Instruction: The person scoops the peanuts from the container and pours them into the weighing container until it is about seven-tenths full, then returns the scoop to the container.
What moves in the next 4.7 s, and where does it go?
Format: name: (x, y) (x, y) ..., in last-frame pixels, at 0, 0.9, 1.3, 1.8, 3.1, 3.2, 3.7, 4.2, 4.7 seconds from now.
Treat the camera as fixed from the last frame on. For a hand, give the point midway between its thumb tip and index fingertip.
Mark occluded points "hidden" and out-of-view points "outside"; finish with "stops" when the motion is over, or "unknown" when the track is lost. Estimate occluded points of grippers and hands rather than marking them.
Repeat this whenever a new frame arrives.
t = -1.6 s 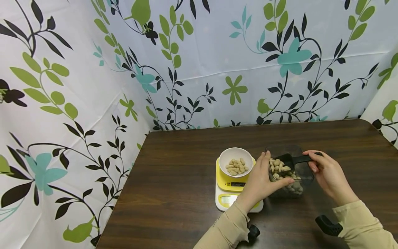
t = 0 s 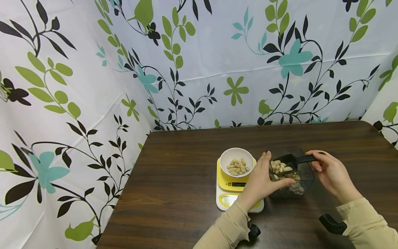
black plastic scoop: (292, 162) (301, 164) (302, 164) (303, 162) (268, 145) (265, 145) (258, 151) stops
right hand: (307, 152) (318, 155) (320, 155) (322, 154) (285, 135) (281, 136) (271, 140) (266, 141) (265, 142)

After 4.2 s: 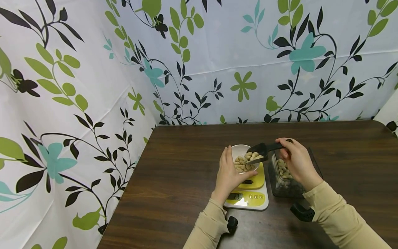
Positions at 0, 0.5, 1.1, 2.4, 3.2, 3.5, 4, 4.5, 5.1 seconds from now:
black plastic scoop: (264, 149) (264, 150) (266, 148) (304, 155) (299, 157) (299, 160) (299, 161) (297, 162) (294, 161)
left hand: (239, 157) (239, 157) (239, 156) (284, 160) unknown
right hand: (274, 139) (273, 139) (278, 137) (306, 142) (298, 147) (300, 147) (299, 150) (302, 152) (302, 147)

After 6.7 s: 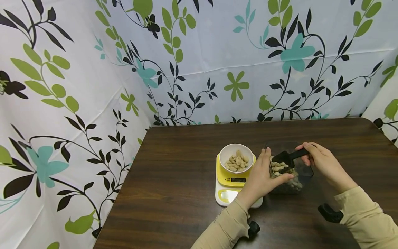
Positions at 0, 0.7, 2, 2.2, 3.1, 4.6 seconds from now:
black plastic scoop: (288, 158) (290, 157) (298, 163) (300, 163) (305, 162) (263, 145)
right hand: (296, 147) (302, 146) (313, 155) (316, 155) (324, 153) (274, 134)

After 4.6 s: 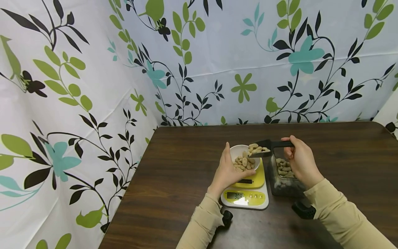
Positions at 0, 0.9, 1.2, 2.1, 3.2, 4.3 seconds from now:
black plastic scoop: (270, 146) (263, 149) (263, 148) (267, 144) (300, 155) (297, 160)
left hand: (237, 155) (237, 156) (237, 156) (236, 154) (281, 159) unknown
right hand: (282, 136) (273, 138) (275, 137) (284, 132) (299, 143) (293, 150)

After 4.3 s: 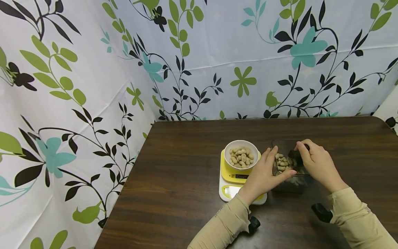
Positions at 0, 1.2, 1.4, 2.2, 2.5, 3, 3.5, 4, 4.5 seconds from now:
right hand: (293, 146) (307, 142) stops

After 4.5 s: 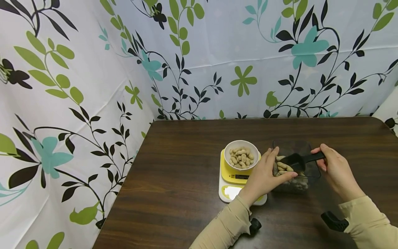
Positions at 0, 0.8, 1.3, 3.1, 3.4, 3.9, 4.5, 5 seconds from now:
black plastic scoop: (298, 162) (303, 163) (303, 162) (309, 164) (309, 164) (312, 159) (289, 138) (269, 137)
right hand: (312, 149) (320, 153) (321, 153) (328, 157) (328, 157) (332, 152) (308, 130) (285, 127)

